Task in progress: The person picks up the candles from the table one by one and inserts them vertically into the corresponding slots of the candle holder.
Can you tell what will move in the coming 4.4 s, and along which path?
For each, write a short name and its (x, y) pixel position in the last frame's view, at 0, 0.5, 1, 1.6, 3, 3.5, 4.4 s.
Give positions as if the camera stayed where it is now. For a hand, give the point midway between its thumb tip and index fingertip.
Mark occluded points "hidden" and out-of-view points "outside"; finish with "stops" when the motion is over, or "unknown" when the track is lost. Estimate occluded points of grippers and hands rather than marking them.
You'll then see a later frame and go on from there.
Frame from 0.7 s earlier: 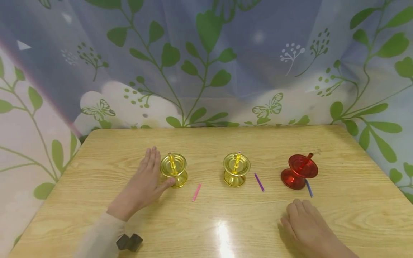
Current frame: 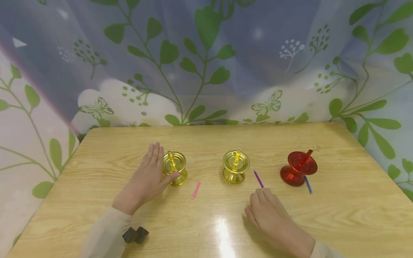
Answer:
pink candle: (196, 190) (196, 190) (196, 190) hidden (195, 181) (193, 177) (176, 143)
right hand: (249, 203) (225, 201) (210, 193) (199, 189) (200, 184) (198, 182) (179, 147)

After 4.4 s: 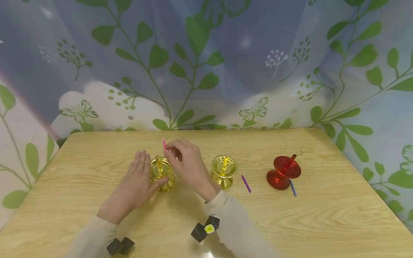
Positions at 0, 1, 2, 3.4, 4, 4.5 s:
pink candle: (165, 147) (157, 148) (156, 152) stops
right hand: (168, 151) (160, 149) (159, 154) (156, 153) (158, 154) (163, 161)

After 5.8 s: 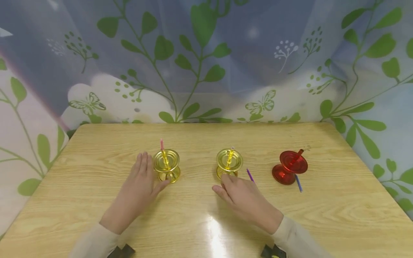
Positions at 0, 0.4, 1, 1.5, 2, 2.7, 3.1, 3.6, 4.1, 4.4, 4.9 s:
purple candle: (250, 176) (250, 176) (250, 176) (252, 175) (253, 175) (251, 173) (251, 173) (250, 173) (249, 169) (249, 163) (252, 149)
left hand: (162, 167) (165, 183) (204, 170) (214, 162) (223, 155) stops
right hand: (220, 186) (237, 185) (248, 172) (250, 172) (252, 177) (250, 176) (248, 175) (248, 173) (248, 170) (247, 163) (247, 150)

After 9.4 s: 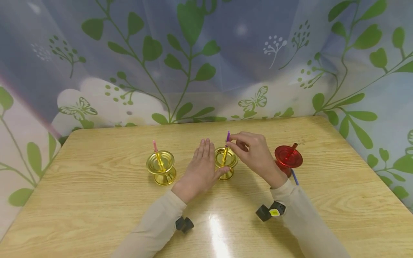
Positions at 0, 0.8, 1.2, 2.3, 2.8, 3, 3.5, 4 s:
left hand: (220, 154) (220, 153) (220, 153) (228, 178) (252, 185) (260, 174) (273, 159) (281, 156)
right hand: (226, 143) (229, 140) (230, 144) (269, 189) (287, 196) (292, 192) (303, 185) (300, 177)

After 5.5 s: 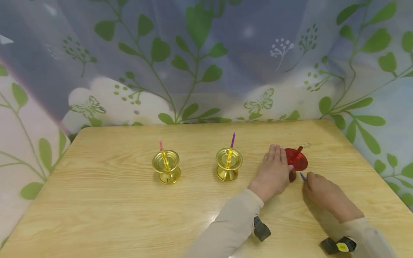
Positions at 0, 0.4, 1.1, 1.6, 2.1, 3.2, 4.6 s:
blue candle: (303, 177) (306, 175) (313, 166) (315, 162) (320, 153) (306, 140) (306, 143)
right hand: (302, 180) (305, 178) (310, 169) (310, 164) (313, 156) (299, 143) (300, 144)

